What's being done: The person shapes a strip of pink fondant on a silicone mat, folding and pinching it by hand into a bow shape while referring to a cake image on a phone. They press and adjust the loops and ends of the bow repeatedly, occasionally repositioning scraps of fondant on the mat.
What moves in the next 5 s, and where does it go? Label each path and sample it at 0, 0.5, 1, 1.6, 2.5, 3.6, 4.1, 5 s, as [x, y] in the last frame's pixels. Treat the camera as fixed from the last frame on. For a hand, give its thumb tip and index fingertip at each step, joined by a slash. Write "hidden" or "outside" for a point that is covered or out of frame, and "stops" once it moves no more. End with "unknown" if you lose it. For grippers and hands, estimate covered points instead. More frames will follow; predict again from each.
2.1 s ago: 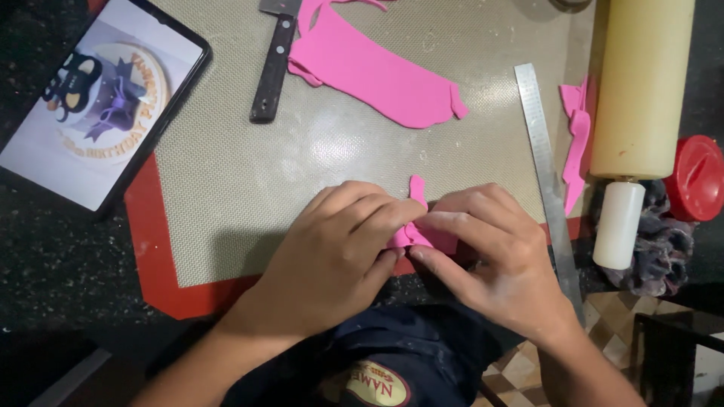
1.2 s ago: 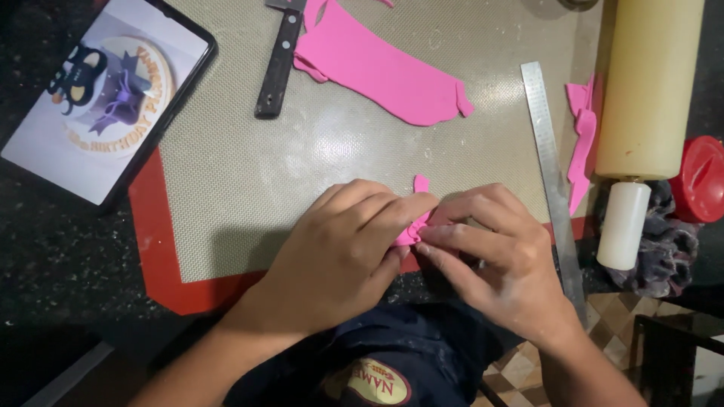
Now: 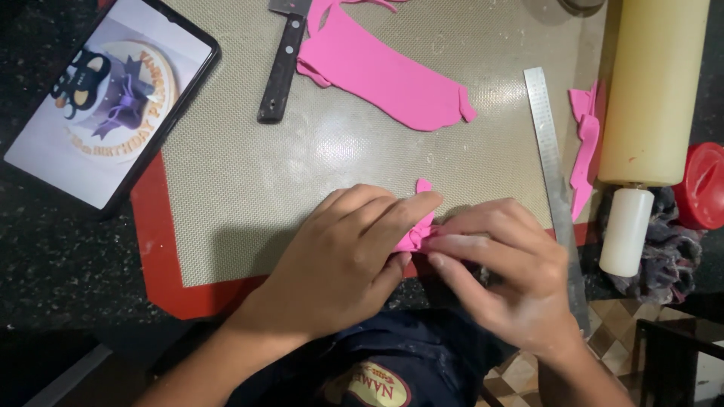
pink fondant bow: [416, 237] [412, 236] [418, 232] [421, 233] [430, 229] [432, 224] [441, 229] [462, 207]
left hand: [402, 256]/[434, 193] [400, 254]/[433, 187] [402, 255]/[431, 183] [406, 257]/[438, 183] [424, 273]/[433, 169] [419, 271]/[440, 165] [424, 266]/[447, 181] [445, 264]/[463, 154]
right hand: [434, 258]/[434, 242] [427, 252]/[429, 237] [427, 262]/[421, 241] [437, 254]/[442, 236] outside [446, 246]/[447, 227] [478, 215]/[470, 192] outside

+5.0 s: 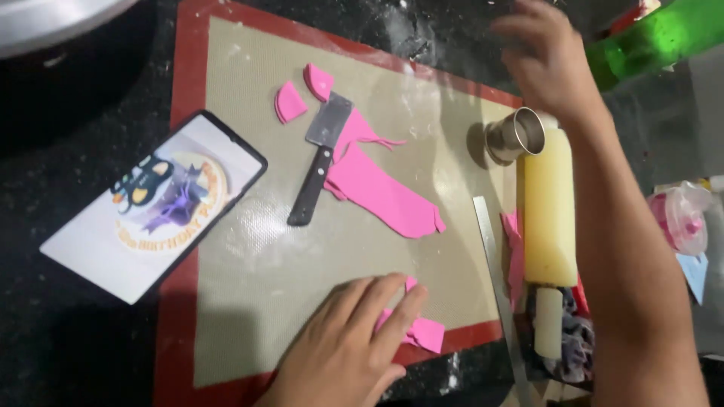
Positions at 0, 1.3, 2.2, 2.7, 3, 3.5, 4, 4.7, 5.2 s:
pink fondant bow: [416, 331] [407, 339] [408, 339] [407, 338] [405, 339] stops
left hand: [401, 381]/[418, 290] [389, 378]/[407, 292] [390, 380]/[406, 296] [393, 381]/[405, 294] [393, 380]/[404, 295] [389, 382]/[406, 295] [391, 374]/[407, 298] [398, 355]/[433, 302] [395, 348]/[431, 296]
right hand: [512, 58]/[499, 28] [417, 390]/[406, 355] [410, 386]/[413, 355] [400, 377]/[409, 348] [399, 391]/[404, 356] outside/[408, 373] outside [398, 358]/[405, 339] [396, 358]/[403, 340]

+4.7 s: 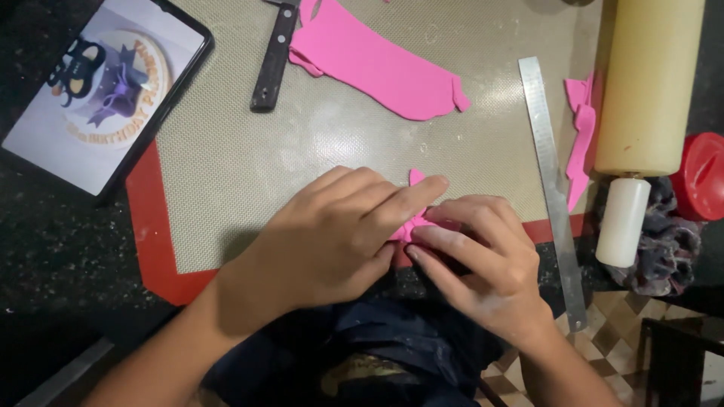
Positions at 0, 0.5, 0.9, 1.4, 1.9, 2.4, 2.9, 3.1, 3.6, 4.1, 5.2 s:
pink fondant bow: [411, 228] [413, 226] [412, 226] [413, 225] [407, 225] [412, 226] [420, 226] [421, 225] [414, 228] [419, 239] [420, 247]
left hand: [408, 243]/[438, 174] [406, 235]/[443, 168] [412, 244]/[437, 166] [401, 244]/[439, 161] [396, 244]/[428, 142] [408, 246]/[425, 134] [412, 244]/[428, 132] [418, 242]/[427, 117] [417, 245]/[442, 124] [429, 236]/[468, 177] [406, 240]/[465, 172]
right hand: [416, 247]/[419, 226] [414, 248]/[417, 227] [413, 244]/[425, 227] [412, 248]/[422, 228] [414, 239]/[436, 205] [453, 211]/[452, 185] [445, 219]/[432, 190] [452, 223]/[432, 194] [435, 233]/[425, 207] [429, 261]/[434, 247] [429, 290]/[420, 263]

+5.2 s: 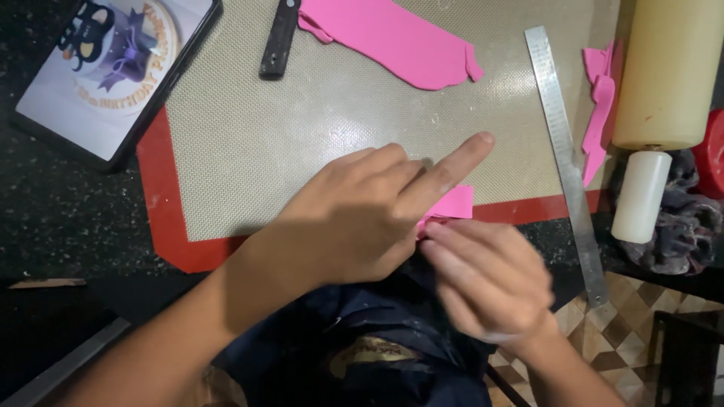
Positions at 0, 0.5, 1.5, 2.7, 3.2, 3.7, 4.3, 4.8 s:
pink fondant bow: [432, 215] [443, 202] [448, 185] [421, 187] [424, 188] [423, 187] [421, 184] [421, 180]
left hand: [418, 209]/[480, 131] [430, 204]/[494, 121] [413, 195]/[476, 111] [415, 196]/[406, 189] [414, 196]/[408, 188] [415, 195]/[402, 192] [406, 187]/[394, 188] [417, 196]/[401, 189]
right hand: [441, 260]/[432, 232] [441, 214]/[447, 145] [440, 208]/[457, 140] [433, 199]/[432, 174] [432, 198]/[431, 175] [433, 197]/[430, 174] [432, 193]/[430, 172] [431, 191]/[431, 168]

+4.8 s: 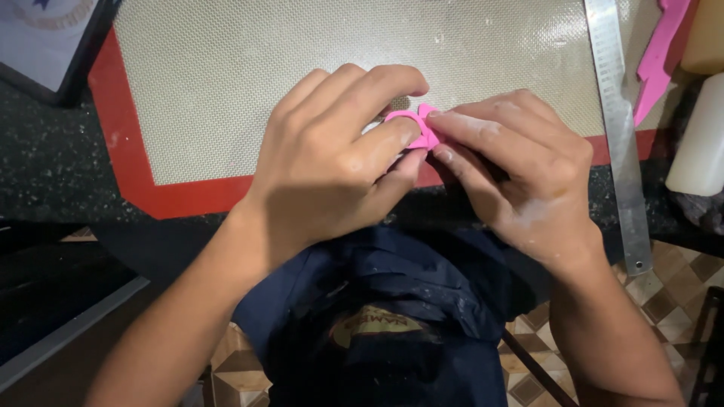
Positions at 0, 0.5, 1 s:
left hand: [419, 147]/[398, 139] [396, 139]/[389, 133] [403, 139]/[391, 138]

